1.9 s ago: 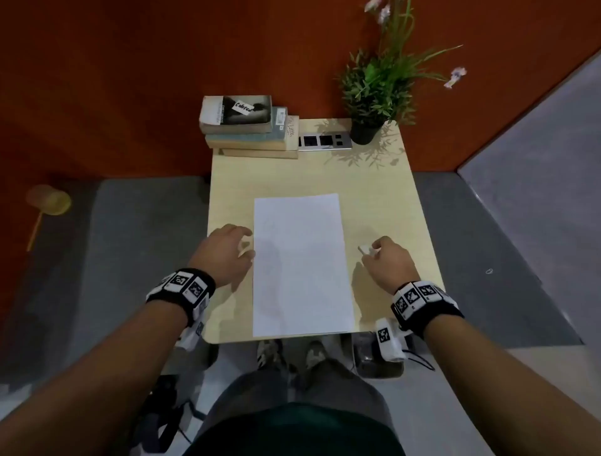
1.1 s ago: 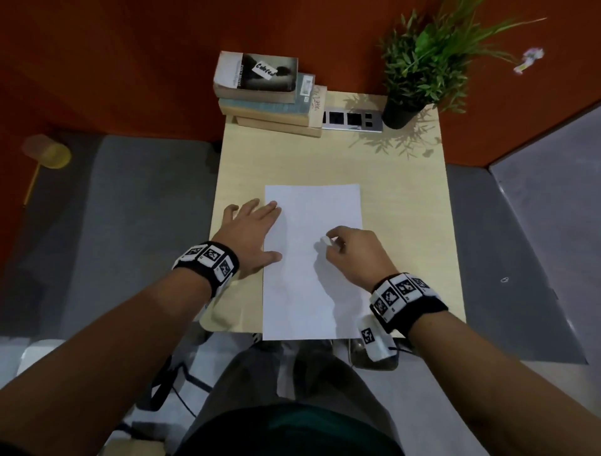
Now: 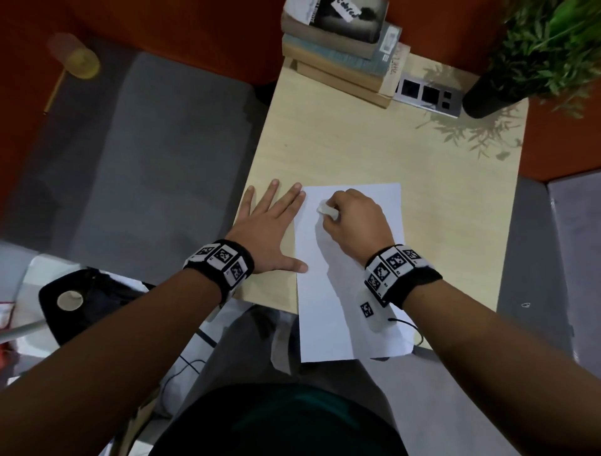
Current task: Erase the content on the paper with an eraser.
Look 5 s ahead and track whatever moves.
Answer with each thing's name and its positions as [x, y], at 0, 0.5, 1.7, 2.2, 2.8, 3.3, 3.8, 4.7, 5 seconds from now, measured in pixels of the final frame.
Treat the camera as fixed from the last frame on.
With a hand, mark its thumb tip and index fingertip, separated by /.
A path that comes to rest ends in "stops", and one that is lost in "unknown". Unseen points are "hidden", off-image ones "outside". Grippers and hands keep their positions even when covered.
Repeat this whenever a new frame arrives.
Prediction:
small white eraser: [328, 211] [317, 220] [315, 215] [320, 210] [315, 223] [319, 209] [312, 219] [324, 205] [322, 207]
right hand: [326, 213]/[331, 213] [321, 225]/[326, 227] [322, 223]/[324, 221] [325, 218]/[327, 218] [320, 231]/[322, 228] [326, 217]/[329, 216] [323, 224]/[322, 223] [332, 211]/[332, 213] [328, 215]/[329, 216]

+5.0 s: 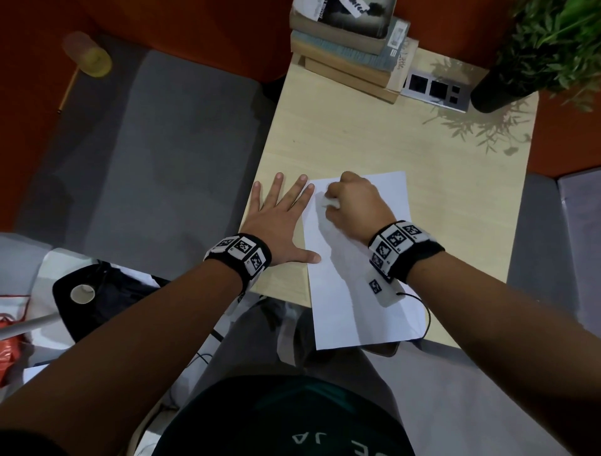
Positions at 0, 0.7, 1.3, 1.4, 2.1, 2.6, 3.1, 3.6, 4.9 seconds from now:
small white eraser: [330, 201] [322, 213] [318, 221] [318, 216] [323, 222] [328, 218] [326, 226] [364, 229] [339, 220]
left hand: [321, 258]/[308, 185] [321, 258]/[308, 185] [323, 258]/[308, 184] [322, 258]/[308, 185] [322, 258]/[308, 186] [322, 258]/[308, 186] [322, 257]/[309, 185] [325, 253]/[333, 190] [326, 257]/[333, 188]
right hand: [336, 209]/[337, 210] [330, 220]/[330, 219] [327, 226]/[322, 223] [327, 224]/[322, 216] [328, 230]/[328, 230] [332, 227]/[335, 228] [331, 232]/[333, 235] [366, 234]/[360, 230] [346, 223]/[347, 229]

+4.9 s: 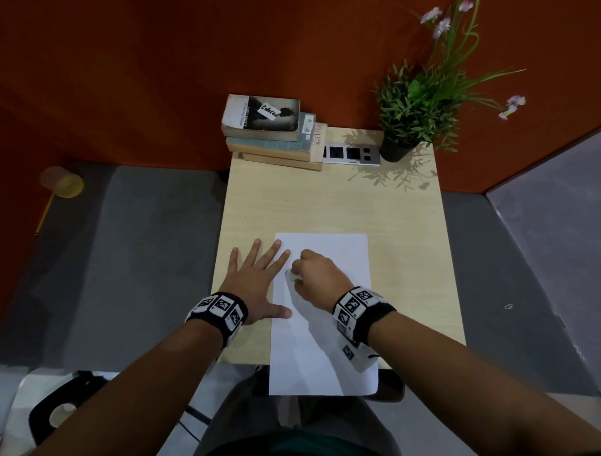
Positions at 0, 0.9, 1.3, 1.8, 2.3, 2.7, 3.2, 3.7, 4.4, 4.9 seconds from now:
small white eraser: [295, 275] [301, 269] [296, 283] [307, 272] [295, 275] [322, 265] [323, 278] [307, 279] [302, 281] [310, 269]
left hand: [293, 311]/[285, 248] [293, 312]/[280, 246] [293, 311]/[280, 246] [292, 312]/[280, 246] [293, 312]/[280, 246] [292, 311]/[280, 245] [306, 315]/[295, 248] stops
right hand: [302, 277]/[304, 281] [307, 273]/[307, 277] [303, 288]/[302, 290] [312, 277]/[314, 280] [303, 279]/[305, 282] [326, 268]/[322, 268] [326, 281]/[320, 277] [312, 283]/[312, 285] [311, 284]/[312, 288] [313, 273]/[311, 274]

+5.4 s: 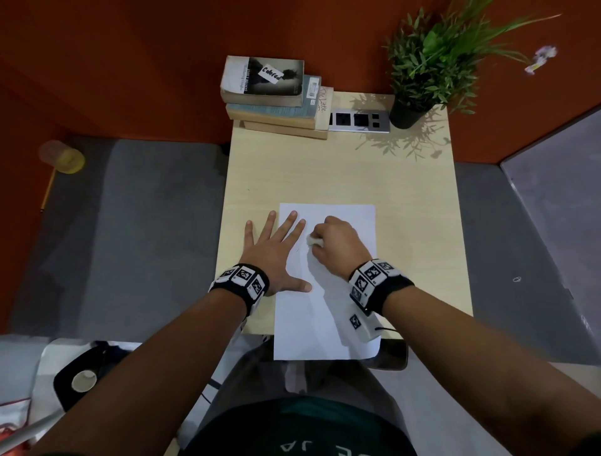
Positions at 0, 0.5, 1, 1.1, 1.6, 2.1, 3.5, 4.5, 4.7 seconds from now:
small white eraser: [316, 241] [342, 248] [320, 248] [313, 259] [319, 249] [306, 253] [320, 250] [320, 258] [322, 253]
right hand: [317, 246]/[317, 251] [347, 253]/[339, 249] [323, 252]/[322, 255] [319, 263]/[320, 266] [323, 254]/[327, 257] [314, 259]/[313, 260] [325, 255]/[327, 258] [328, 261]/[327, 263] [329, 258]/[329, 259]

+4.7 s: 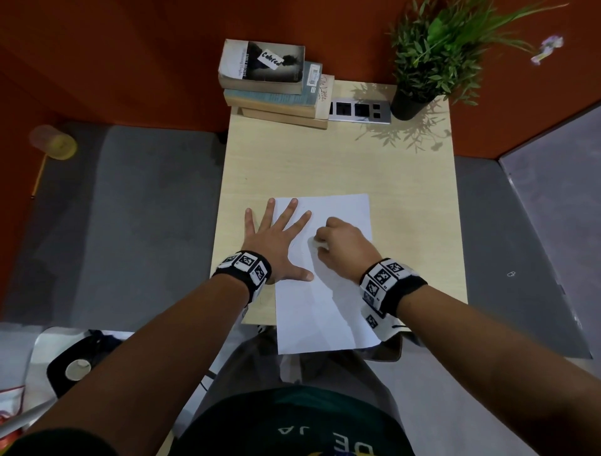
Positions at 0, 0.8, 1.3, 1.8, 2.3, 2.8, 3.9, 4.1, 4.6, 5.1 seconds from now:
small white eraser: [320, 244] [327, 247] [310, 242] [348, 236] [351, 262] [332, 238] [349, 246] [348, 264] [337, 234] [331, 233]
left hand: [315, 276]/[306, 211] [315, 276]/[306, 211] [316, 276]/[306, 211] [315, 275]/[306, 210] [321, 279]/[321, 215] [322, 279]/[314, 212] [317, 278]/[315, 208] [309, 272]/[318, 207] [317, 280]/[314, 211] [317, 280]/[315, 212]
right hand: [327, 249]/[327, 250] [332, 252]/[332, 253] [316, 248]/[317, 250] [345, 240]/[346, 237] [350, 267]/[347, 261] [333, 242]/[331, 239] [351, 253]/[349, 247] [351, 271]/[348, 265] [339, 239]/[338, 238] [335, 239]/[335, 239]

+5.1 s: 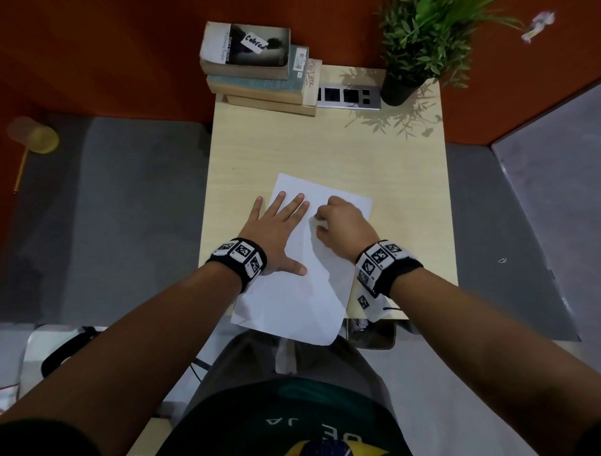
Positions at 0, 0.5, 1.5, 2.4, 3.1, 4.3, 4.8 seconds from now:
small white eraser: [320, 223] [316, 239] [321, 243] [321, 224] [340, 257] [320, 236] [326, 221]
left hand: [307, 271]/[304, 202] [307, 270]/[303, 202] [306, 276]/[303, 202] [307, 276]/[303, 202] [319, 268]/[297, 208] [318, 275]/[305, 203] [318, 275]/[305, 203]
right hand: [324, 229]/[324, 229] [323, 243]/[325, 245] [328, 250]/[327, 251] [326, 233]/[327, 233] [341, 261]/[336, 257] [329, 239]/[331, 242] [332, 225]/[332, 228]

